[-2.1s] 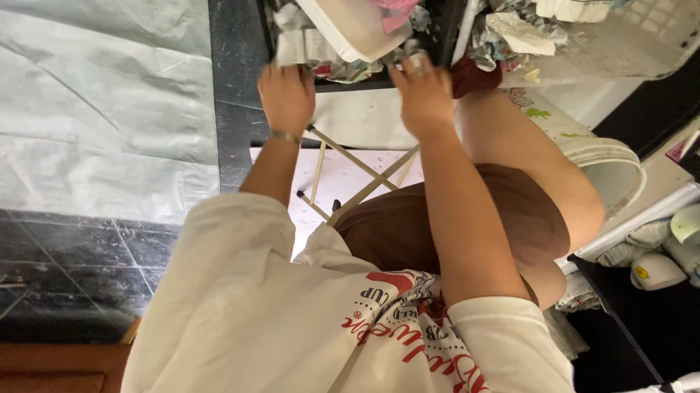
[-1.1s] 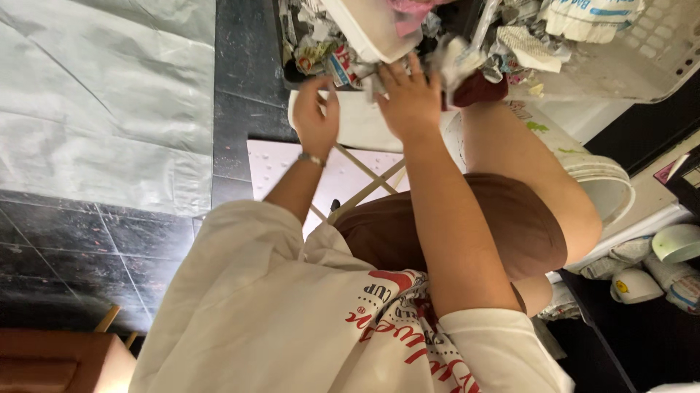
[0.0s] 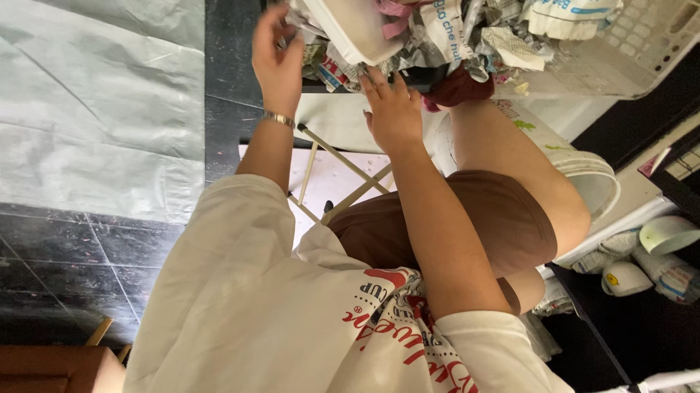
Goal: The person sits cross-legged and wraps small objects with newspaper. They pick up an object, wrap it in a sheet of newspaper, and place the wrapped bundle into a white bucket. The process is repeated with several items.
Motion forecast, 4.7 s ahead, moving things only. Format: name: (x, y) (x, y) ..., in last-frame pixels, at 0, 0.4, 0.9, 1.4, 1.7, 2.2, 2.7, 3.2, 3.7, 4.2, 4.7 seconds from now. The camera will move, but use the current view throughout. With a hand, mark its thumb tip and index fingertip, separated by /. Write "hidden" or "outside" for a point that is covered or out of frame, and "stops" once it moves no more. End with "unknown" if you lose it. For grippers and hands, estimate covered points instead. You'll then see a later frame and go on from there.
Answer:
wad of crumpled newspaper scraps: (345, 72) (345, 72) (345, 72) (356, 80) (349, 81) (352, 85) (356, 83) (336, 80) (348, 95) (388, 81) (390, 76)
small crumpled newspaper scrap: (301, 19) (300, 9) (262, 34) hidden hidden hidden hidden hidden hidden hidden hidden
left hand: (310, 37)/(294, 14) (310, 9)/outside (253, 44)/(261, 44) (333, 92)/(332, 93) (312, 72)/(316, 79) (323, 25)/(288, 3) (301, 30)/(303, 17) (267, 43)/(271, 39) (340, 92)/(342, 73) (319, 62)/(299, 35) (357, 61)/(341, 30)
right hand: (368, 116)/(364, 73) (376, 118)/(371, 73) (358, 113)/(361, 68) (343, 89)/(349, 78) (355, 86)/(360, 83) (349, 96)/(354, 78) (353, 95)/(360, 83) (366, 105)/(346, 68) (335, 126)/(356, 64) (396, 89)/(403, 83) (391, 88)/(397, 76)

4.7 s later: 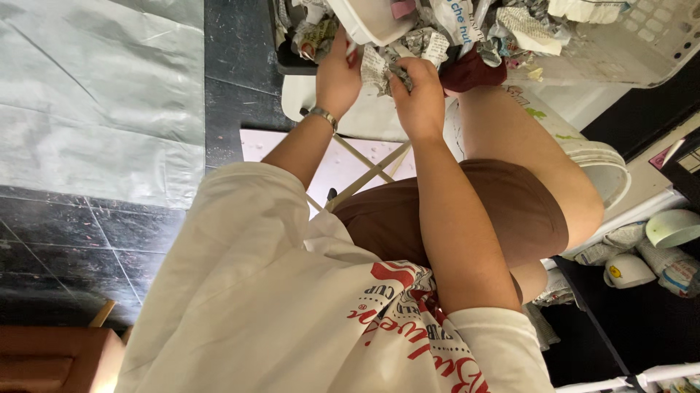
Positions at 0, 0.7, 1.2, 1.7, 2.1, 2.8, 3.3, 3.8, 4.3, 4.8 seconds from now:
wad of crumpled newspaper scraps: (392, 66) (377, 81) (374, 83) (363, 80) (362, 90) (355, 83) (352, 84) (341, 84) (332, 99) (389, 68)
left hand: (358, 49)/(342, 17) (370, 123)/(372, 74) (319, 12)/(305, 7) (344, 69)/(345, 61) (333, 104)/(338, 79) (333, 39)/(325, 29) (325, 32)/(309, 14) (328, 42)/(314, 19) (316, 83)/(326, 67) (331, 17)/(330, 10)
right hand: (392, 77)/(398, 65) (363, 92)/(382, 69) (366, 89)/(375, 78) (362, 97)/(370, 69) (369, 116)/(364, 69) (361, 110)/(358, 67) (354, 115)/(353, 69) (358, 109)/(358, 79) (354, 81)/(365, 54) (371, 87)/(372, 71)

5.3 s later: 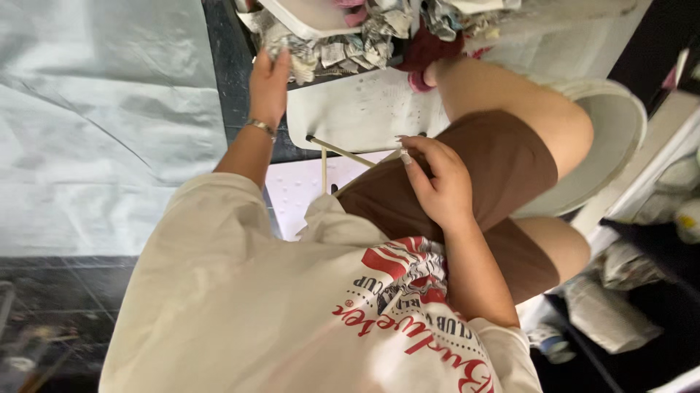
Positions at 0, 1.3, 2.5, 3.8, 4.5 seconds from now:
crumpled newspaper sheet with yellowish patch: (270, 33) (599, 278) (589, 286) (561, 278) (559, 274)
left hand: (283, 48)/(283, 43) (623, 311)/(618, 297) (583, 276)/(589, 260) (605, 271)/(593, 262) (601, 259)/(591, 253)
right hand: (406, 159)/(406, 139) (569, 278)/(571, 255) (621, 338)/(610, 304) (561, 283)/(581, 265) (576, 283)/(572, 270)

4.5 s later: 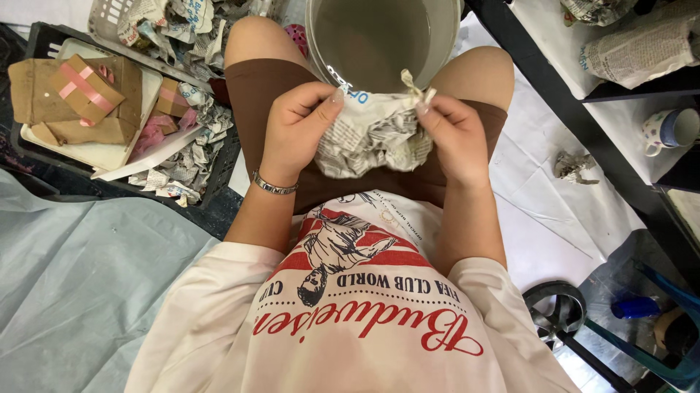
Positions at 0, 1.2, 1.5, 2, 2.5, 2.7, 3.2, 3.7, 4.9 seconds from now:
crumpled newspaper sheet with yellowish patch: (374, 131) (401, 101) (372, 69) (377, 97) (385, 98) (375, 88) (375, 90) (348, 80) (329, 64)
left hand: (340, 100)/(345, 101) (350, 109)/(359, 103) (349, 110)/(358, 109) (340, 100)/(351, 97) (340, 92)/(357, 96) (354, 97)/(363, 95) (359, 99)/(363, 84) (343, 86)/(347, 82) (374, 118)/(360, 57)
right hand: (422, 110)/(413, 105) (448, 96)/(441, 76) (397, 129)/(381, 111) (422, 111)/(410, 99) (443, 107)/(420, 88) (398, 117)/(389, 102) (397, 115)/(395, 107) (400, 117)/(425, 109) (373, 143)/(375, 139)

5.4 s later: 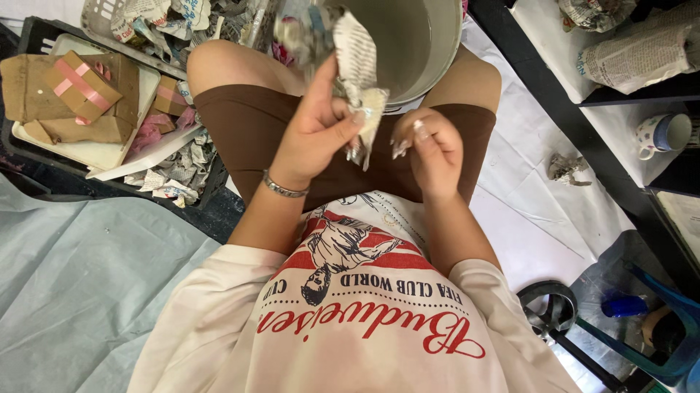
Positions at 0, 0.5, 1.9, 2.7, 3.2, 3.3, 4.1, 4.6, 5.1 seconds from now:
crumpled newspaper sheet with yellowish patch: (345, 68) (381, 132) (403, 96) (356, 130) (375, 142) (387, 135) (411, 117) (371, 65) (372, 95)
left hand: (361, 116)/(344, 49) (351, 184)/(383, 133) (354, 130)/(367, 111) (323, 169)/(343, 138) (337, 167)/(354, 150) (339, 158)/(354, 146) (376, 113)/(389, 111) (364, 114)/(377, 99) (366, 112)/(377, 100)
right hand: (414, 133)/(406, 143) (415, 130)/(393, 94) (457, 115)/(440, 79) (466, 138)/(398, 90) (431, 131)/(423, 112) (461, 120)/(447, 106) (452, 124)/(450, 88) (460, 125)/(386, 101) (420, 122)/(412, 103)

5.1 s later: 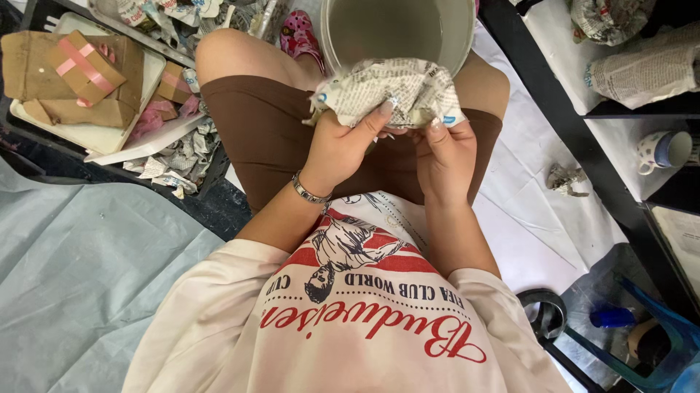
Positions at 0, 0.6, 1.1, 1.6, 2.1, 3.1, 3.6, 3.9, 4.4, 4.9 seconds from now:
crumpled newspaper sheet with yellowish patch: (390, 94) (393, 88) (361, 81) (363, 91) (354, 107) (343, 121) (356, 116) (345, 147) (334, 149) (333, 156)
left hand: (384, 110)/(395, 99) (386, 107)/(395, 97) (372, 96)/(380, 108) (378, 98)/(386, 116) (394, 131)/(403, 126) (388, 139)/(391, 129) (401, 160)/(405, 136) (408, 190)/(412, 165) (401, 146)/(406, 128) (404, 163)/(406, 147)
right hand: (436, 124)/(429, 104) (442, 113)/(420, 123) (413, 139)/(415, 157) (386, 144)/(401, 132) (395, 147)/(404, 140) (411, 143)/(407, 153) (428, 144)/(423, 143) (410, 143)/(416, 137) (400, 140)/(410, 107) (408, 131)/(401, 118)

